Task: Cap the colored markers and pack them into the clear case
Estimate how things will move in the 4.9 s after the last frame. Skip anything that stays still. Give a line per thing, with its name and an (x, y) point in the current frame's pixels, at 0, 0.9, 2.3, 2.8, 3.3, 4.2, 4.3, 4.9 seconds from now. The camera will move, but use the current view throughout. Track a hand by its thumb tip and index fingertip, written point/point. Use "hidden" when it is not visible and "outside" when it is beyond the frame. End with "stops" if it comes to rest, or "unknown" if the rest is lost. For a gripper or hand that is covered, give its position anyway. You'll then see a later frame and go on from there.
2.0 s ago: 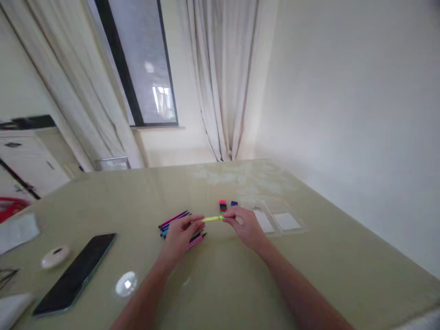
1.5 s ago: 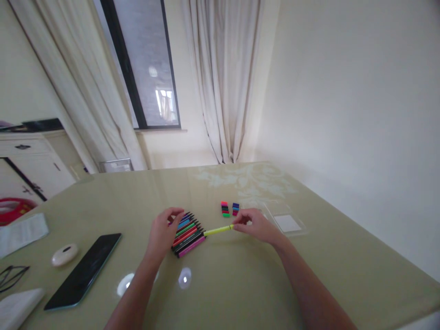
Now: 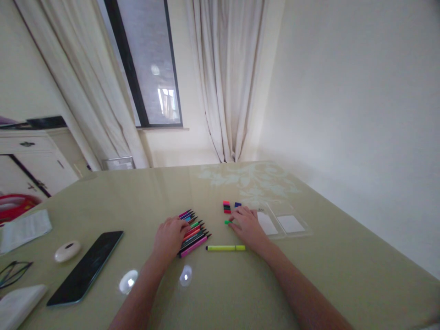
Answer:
bright green marker: (190, 227) (207, 223) (229, 246) (230, 257) stops
bright green cap: (228, 223) (225, 218) (241, 244) (246, 252) stops
red marker: (192, 237) (192, 237) (192, 237) (192, 236) (192, 236) (212, 226) (214, 225) (221, 240)
red cap: (228, 212) (228, 212) (228, 212) (228, 216) (228, 220) (227, 220) (225, 221) (232, 235)
left hand: (187, 227)/(189, 230) (205, 225)/(208, 223) (228, 248)/(229, 249) (202, 229)/(206, 230) (188, 229)/(189, 232) (209, 227)/(213, 228) (209, 227)/(214, 227) (219, 240)/(220, 243)
right hand: (230, 223)/(230, 222) (226, 217)/(223, 215) (236, 212)/(232, 213) (232, 220)/(229, 215) (230, 221)/(230, 221) (224, 221)/(220, 222) (224, 220)/(221, 222) (229, 213)/(225, 215)

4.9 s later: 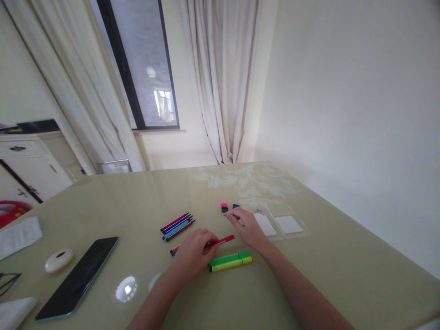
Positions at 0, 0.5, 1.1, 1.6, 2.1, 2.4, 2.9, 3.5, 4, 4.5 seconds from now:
red marker: (219, 242) (220, 257) stops
red cap: (230, 237) (236, 251) stops
dark green marker: hidden (192, 238) (190, 240) (201, 229) (206, 231) (207, 233) (208, 231) (212, 252) stops
dark green cap: (225, 211) (227, 217) (223, 220) (221, 219) (218, 226) (217, 228) (220, 226) (227, 247) stops
left hand: (217, 242)/(218, 245) (193, 227)/(196, 229) (192, 236)/(192, 237) (203, 232)/(204, 228) (209, 233)/(213, 229) (210, 233)/(214, 232) (210, 230)/(211, 232) (199, 230)/(200, 232) (171, 221)/(173, 223) (167, 222)/(168, 225)
right hand: (227, 215)/(223, 217) (230, 219)/(224, 215) (226, 220)/(223, 220) (222, 219)/(218, 218) (221, 224)/(218, 224) (221, 227)/(218, 227) (235, 206)/(229, 206) (239, 215)/(236, 216) (238, 217)/(237, 218) (235, 215)/(234, 216)

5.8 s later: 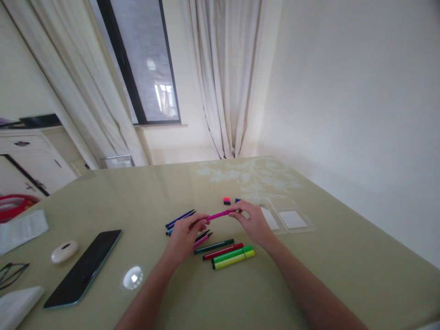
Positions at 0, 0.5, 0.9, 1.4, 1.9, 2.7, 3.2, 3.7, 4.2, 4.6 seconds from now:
magenta marker: (213, 217) (215, 219) (214, 218) (215, 224) (213, 228) (224, 242) (217, 239) stops
magenta cap: (230, 212) (229, 215) (227, 215) hidden hidden (232, 241) (230, 231) stops
brown marker: (184, 225) (184, 225) (184, 225) (184, 225) (184, 225) (184, 225) (188, 223) (205, 219) (212, 222) (213, 224)
brown cap: hidden hidden hidden (239, 207) (239, 207) (239, 207) (237, 213) (226, 212) (226, 217) (225, 221)
left hand: (205, 220)/(210, 218) (209, 222)/(212, 222) (207, 219)/(211, 219) (215, 228)/(213, 231) (213, 229)/(212, 226) (228, 244)/(228, 245) (185, 220)/(186, 223) (202, 221)/(203, 222) (210, 225)/(212, 224) (210, 225)/(214, 226)
right hand: (229, 212)/(226, 212) (227, 215)/(226, 215) (227, 216)/(225, 214) (219, 225)/(213, 225) (218, 227)/(212, 229) (241, 210)/(238, 209) (238, 213)/(237, 215) (225, 213)/(224, 213) (222, 218)/(220, 218) (221, 220)/(220, 222)

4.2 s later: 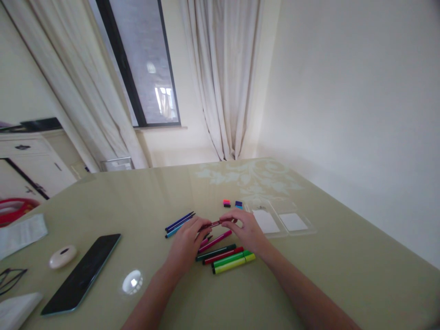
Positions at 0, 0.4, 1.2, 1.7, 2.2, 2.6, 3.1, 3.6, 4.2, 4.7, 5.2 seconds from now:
brown marker: (212, 225) (212, 227) (218, 244) (223, 249) stops
brown cap: (225, 220) (225, 224) (229, 236) (238, 240) stops
pink marker: hidden hidden (198, 235) (200, 239) (202, 241) (199, 242) (204, 229) (209, 227) (209, 228) (216, 232) (208, 234)
pink cap: (227, 204) (227, 204) (227, 204) (227, 204) (226, 207) (227, 211) (228, 215) (228, 218) (223, 226) (228, 227) (220, 226)
black cap: (227, 206) (227, 206) (227, 206) (227, 206) (227, 206) (227, 206) (227, 206) (227, 206) (227, 206) (227, 206) (228, 215)
left hand: (209, 228)/(212, 227) (209, 228)/(213, 229) (197, 237)/(199, 238) (208, 236)/(209, 237) (212, 239)/(211, 239) (209, 234)/(207, 238) (212, 229)/(211, 229) (212, 230)/(211, 231) (216, 231)/(216, 231) (219, 235)/(219, 237) (191, 220)/(193, 223)
right hand: (222, 221)/(220, 221) (221, 223)/(220, 225) (232, 234)/(231, 236) (230, 205)/(228, 205) (228, 206)/(227, 207) (228, 208)/(229, 209) (228, 217)/(226, 218) (225, 219)/(223, 220) (222, 225)/(219, 226) (227, 219)/(223, 223) (235, 218)/(227, 217)

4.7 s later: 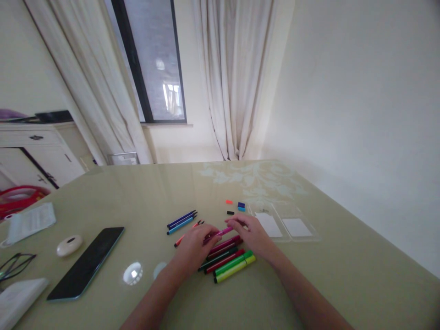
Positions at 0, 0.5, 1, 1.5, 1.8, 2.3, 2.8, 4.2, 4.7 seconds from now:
black marker: hidden (193, 234) (192, 235) (203, 223) (210, 225) (212, 224) (214, 224) (218, 243) (218, 243)
black cap: (230, 213) (230, 216) (233, 220) (229, 217) (230, 216) (226, 219) (226, 222) (232, 236) (232, 236)
left hand: (220, 235)/(220, 237) (193, 218)/(195, 222) (191, 223)/(190, 227) (207, 224)/(206, 226) (211, 226)/(212, 227) (212, 227)/(215, 225) (212, 226)/(217, 226) (194, 221)/(197, 221) (186, 224)/(184, 225)
right hand: (229, 220)/(225, 224) (236, 220)/(228, 217) (236, 221)/(232, 222) (233, 216)/(229, 214) (231, 216)/(229, 213) (228, 221)/(226, 218) (228, 222)/(225, 219) (245, 216)/(240, 213) (242, 218)/(236, 216)

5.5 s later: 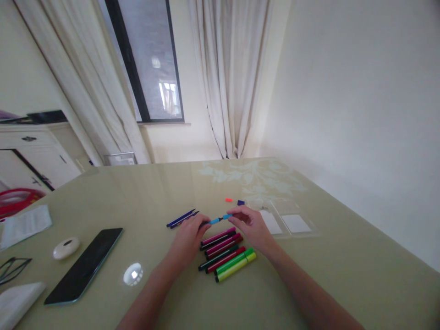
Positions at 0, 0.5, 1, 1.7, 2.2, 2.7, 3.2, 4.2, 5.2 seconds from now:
light blue marker: (210, 224) (215, 225) (218, 234) stops
light blue cap: (227, 216) (225, 222) (229, 227) stops
purple marker: (184, 220) (184, 220) (184, 220) (189, 218) (210, 219) (217, 222) (215, 227) (210, 232) (210, 232)
purple cap: (241, 204) (241, 204) (240, 204) (236, 212) (232, 212) (229, 218) (227, 223) (223, 224) (223, 224)
dark blue marker: (181, 217) (181, 217) (181, 217) (181, 217) (181, 217) (181, 217) (181, 217) (188, 214) (206, 218)
dark blue cap: (241, 202) (241, 202) (241, 202) (241, 202) (241, 202) (241, 202) (241, 202) (235, 210) (231, 213)
left hand: (209, 224)/(211, 226) (213, 224)/(214, 228) (218, 233)/(219, 240) (183, 221)/(184, 220) (204, 221)/(206, 222) (210, 224)/(213, 225) (210, 227)/(211, 230) (192, 221)/(192, 221) (199, 218)/(200, 217)
right hand: (228, 218)/(227, 215) (228, 222)/(226, 220) (245, 210)/(239, 202) (238, 214)/(235, 214) (233, 214)/(228, 212) (230, 217)/(225, 218) (231, 218)/(227, 215) (238, 212)/(232, 211) (232, 215)/(227, 212)

